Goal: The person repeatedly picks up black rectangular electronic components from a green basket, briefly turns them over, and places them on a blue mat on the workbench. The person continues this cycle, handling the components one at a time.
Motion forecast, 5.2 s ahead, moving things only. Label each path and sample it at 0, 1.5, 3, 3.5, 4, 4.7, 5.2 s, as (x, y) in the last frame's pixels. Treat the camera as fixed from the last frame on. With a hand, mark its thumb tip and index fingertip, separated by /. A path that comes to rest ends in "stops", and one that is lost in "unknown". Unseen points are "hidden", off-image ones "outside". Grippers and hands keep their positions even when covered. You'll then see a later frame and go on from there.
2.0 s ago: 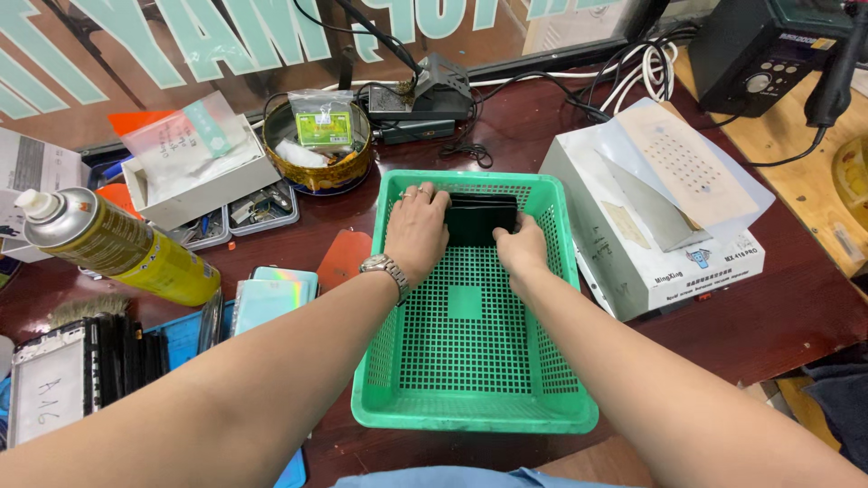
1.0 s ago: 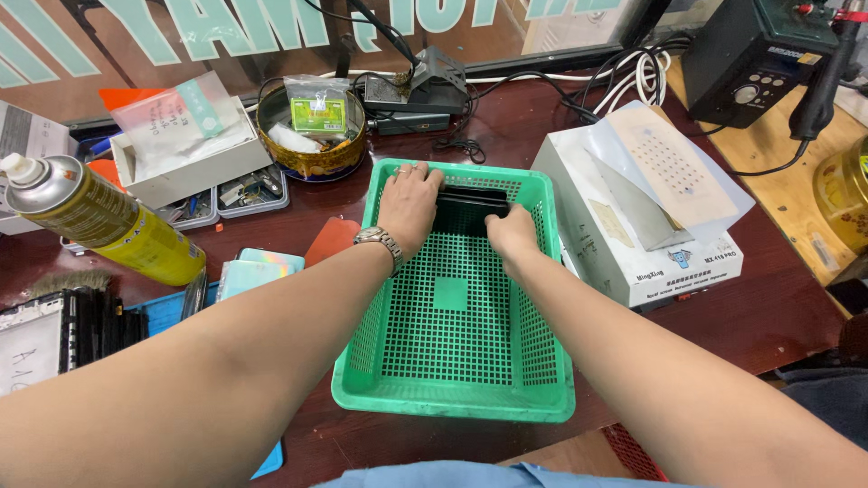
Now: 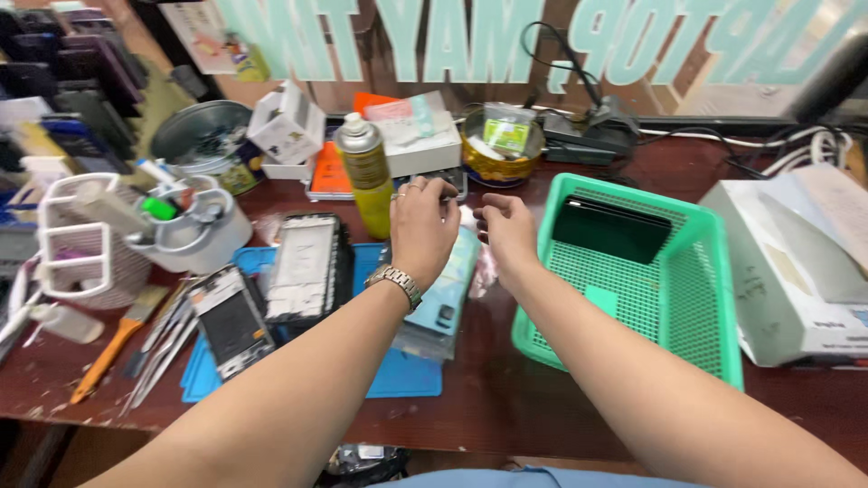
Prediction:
phone screen assembly marked A16: (302, 266) (307, 223) (600, 225) (598, 227) (619, 232) stops
white-backed phone screen assembly: hidden (311, 271) (311, 271) (311, 271) (311, 271) (312, 269) (240, 223)
left hand: (453, 202)/(448, 198) (278, 199)/(312, 193) (597, 243)/(584, 240) (602, 244)/(587, 235) (530, 185)/(527, 178) (336, 280)/(273, 247) (202, 223)/(251, 209)
right hand: (487, 210)/(485, 199) (333, 195)/(330, 198) (640, 222)/(631, 210) (641, 226)/(641, 206) (538, 190)/(536, 189) (358, 256)/(350, 256) (325, 214)/(314, 216)

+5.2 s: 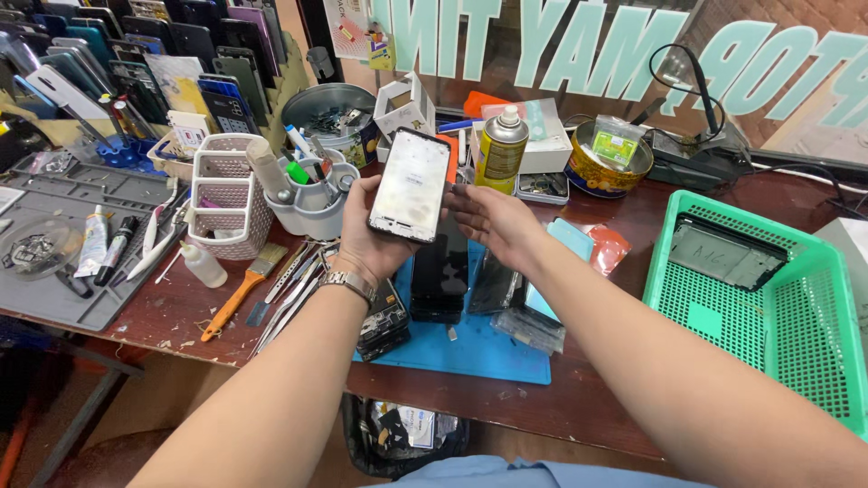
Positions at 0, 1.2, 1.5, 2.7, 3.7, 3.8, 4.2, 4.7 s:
phone screen assembly marked A16: (726, 253) (712, 250) (708, 249) (697, 318) (697, 378) stops
white-backed phone screen assembly: (410, 186) (714, 247) (712, 257) (697, 322) (695, 374) stops
black phone screen with handwritten silver back: (441, 264) (441, 264) (441, 264) (441, 264) (441, 264) (441, 264) (453, 243) (450, 244)
left hand: (379, 180)/(423, 173) (689, 226)/(687, 205) (694, 241)/(704, 214) (711, 286)/(714, 284) (714, 295)/(709, 293) (677, 253)/(670, 254) (456, 220)/(437, 197) (421, 237)/(425, 234)
right hand: (471, 192)/(456, 192) (758, 268)/(750, 251) (758, 262)/(749, 249) (754, 331)/(749, 316) (718, 301)/(711, 302) (686, 260)/(678, 262) (499, 250)/(490, 242) (472, 249)/(473, 246)

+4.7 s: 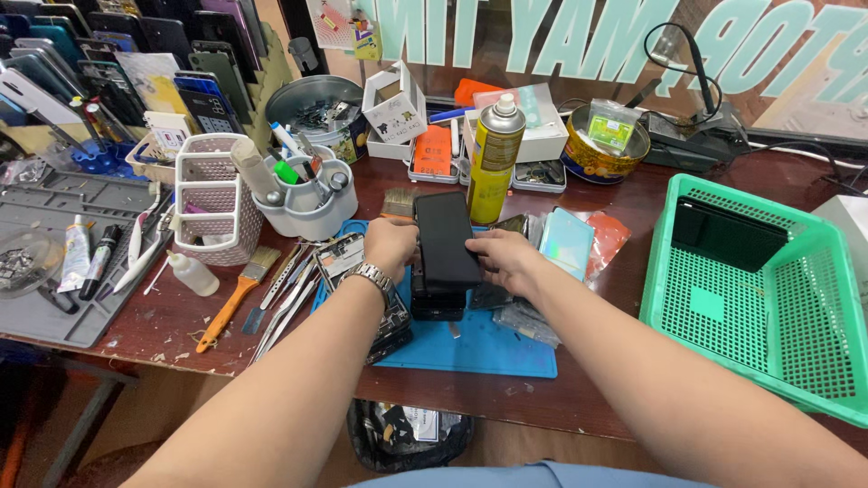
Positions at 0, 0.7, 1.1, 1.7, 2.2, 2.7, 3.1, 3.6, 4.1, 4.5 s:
black phone screen with handwritten silver back: (446, 239) (502, 204) (571, 208) (704, 209) (747, 216) (735, 231) (720, 231) (720, 230) (725, 236) (725, 236)
left hand: (417, 233)/(420, 229) (479, 186)/(482, 175) (529, 155)/(600, 176) (681, 150)/(746, 179) (730, 162)/(765, 193) (703, 214)/(712, 223) (679, 214)/(681, 219) (681, 213)/(681, 215) (699, 195)/(697, 202) (569, 189)/(562, 186)
right hand: (469, 243)/(469, 239) (532, 226)/(521, 205) (667, 184)/(635, 187) (755, 204)/(730, 203) (803, 216)/(779, 220) (798, 243)/(780, 230) (779, 241)/(770, 223) (780, 238)/(775, 214) (727, 212)/(732, 202) (596, 217)/(594, 210)

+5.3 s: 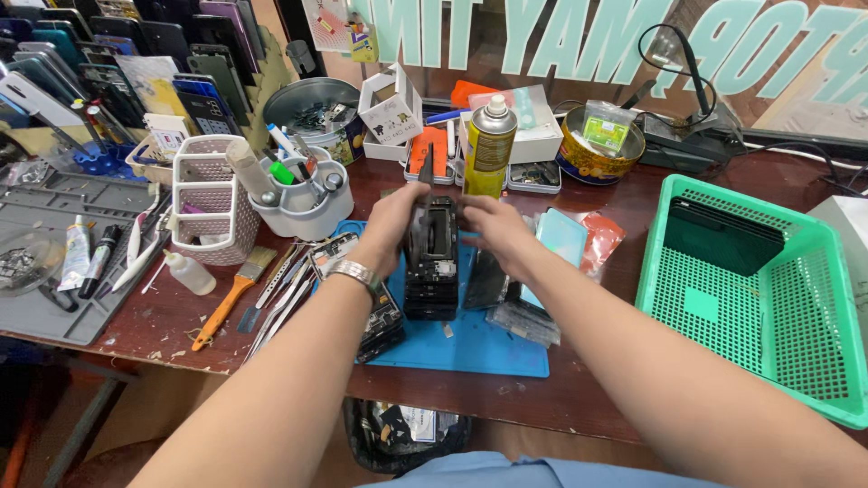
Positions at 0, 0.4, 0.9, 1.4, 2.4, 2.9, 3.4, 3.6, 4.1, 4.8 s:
phone frame with perforated silver plate: (422, 201) (436, 211) (565, 202) (735, 314) (728, 355) stops
black phone frame with rectangular cutout: (437, 237) (437, 237) (437, 237) (437, 237) (437, 237) (426, 248) (436, 238) (441, 230) (430, 201) (676, 218)
left hand: (425, 184)/(436, 193) (419, 195)/(440, 203) (554, 209)/(558, 202) (699, 255)/(702, 241) (690, 302)/(693, 295) (452, 210)/(446, 201) (415, 235)/(413, 227) (423, 223)/(419, 223) (416, 192)/(434, 175) (608, 198)/(608, 187)
right hand: (468, 210)/(458, 198) (483, 184)/(473, 173) (585, 204)/(575, 191) (744, 320)/(728, 301) (715, 308)/(723, 316) (506, 230)/(492, 233) (457, 244)/(461, 237) (463, 231)/(463, 223) (474, 178)/(468, 171) (699, 225)/(687, 214)

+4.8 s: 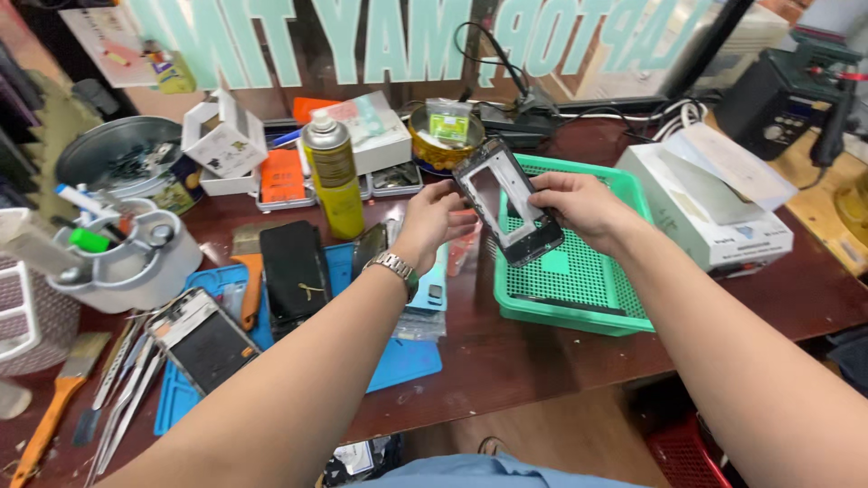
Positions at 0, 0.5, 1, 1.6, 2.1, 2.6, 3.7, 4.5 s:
black phone frame with rectangular cutout: (507, 201) (569, 289) (577, 301) stops
smartphone with glossy gray back: (294, 271) (294, 271) (294, 271) (294, 271) (302, 269) (302, 270) (290, 234) (372, 225)
left hand: (455, 193)/(456, 182) (547, 258)/(556, 259) (542, 245)/(543, 247) (275, 263)/(263, 256) (291, 276)/(278, 268) (294, 275)/(284, 271) (285, 221)/(320, 223) (335, 202)/(392, 203)
right hand: (533, 201)/(523, 192) (589, 286)/(575, 278) (557, 238)/(548, 242) (331, 284)/(332, 275) (362, 313)/(372, 309) (335, 275)/(340, 269) (308, 246)/(324, 221) (428, 185)/(402, 201)

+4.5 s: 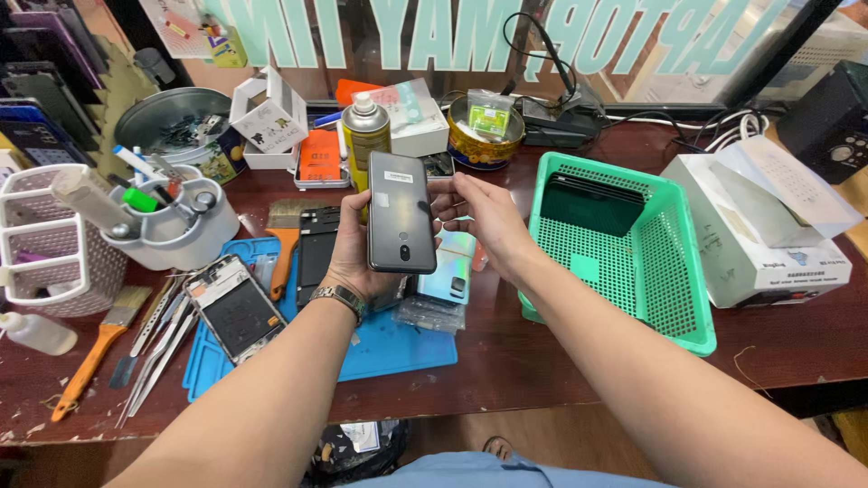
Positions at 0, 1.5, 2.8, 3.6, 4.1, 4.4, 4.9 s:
smartphone with glossy gray back: (400, 211) (627, 172) (595, 204) stops
black phone frame with pale gray panel: (319, 251) (319, 251) (319, 251) (319, 251) (327, 252) (315, 208) (339, 214)
left hand: (365, 185)/(421, 191) (600, 175)/(589, 175) (563, 210)/(561, 216) (393, 202)/(383, 197) (349, 261)/(298, 245) (289, 201)/(320, 205) (318, 227)/(322, 211)
right hand: (459, 177)/(431, 190) (679, 170)/(655, 179) (636, 201)/(646, 185) (443, 216)/(441, 212) (364, 261)/(353, 259) (344, 223)/(343, 220) (362, 219)/(358, 208)

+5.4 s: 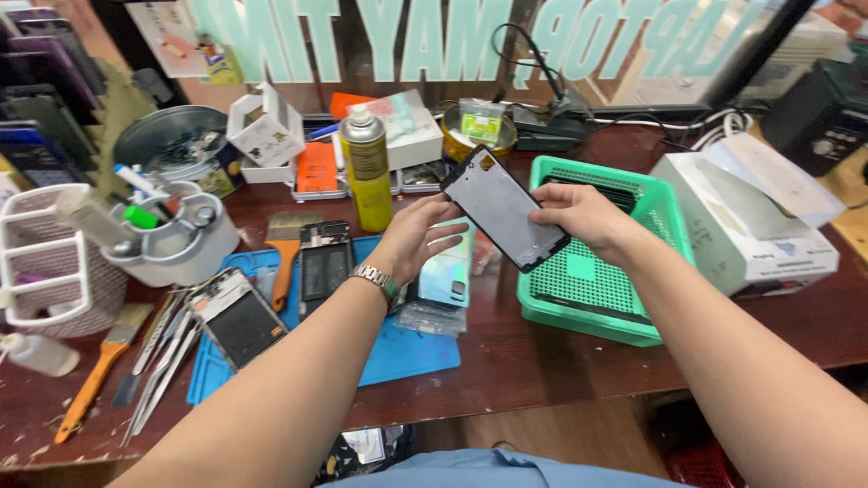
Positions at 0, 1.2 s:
black phone frame with pale gray panel: (505, 209) (606, 300)
left hand: (444, 204)/(450, 195) (590, 264)/(587, 266)
right hand: (533, 218)/(522, 206) (608, 257)/(601, 263)

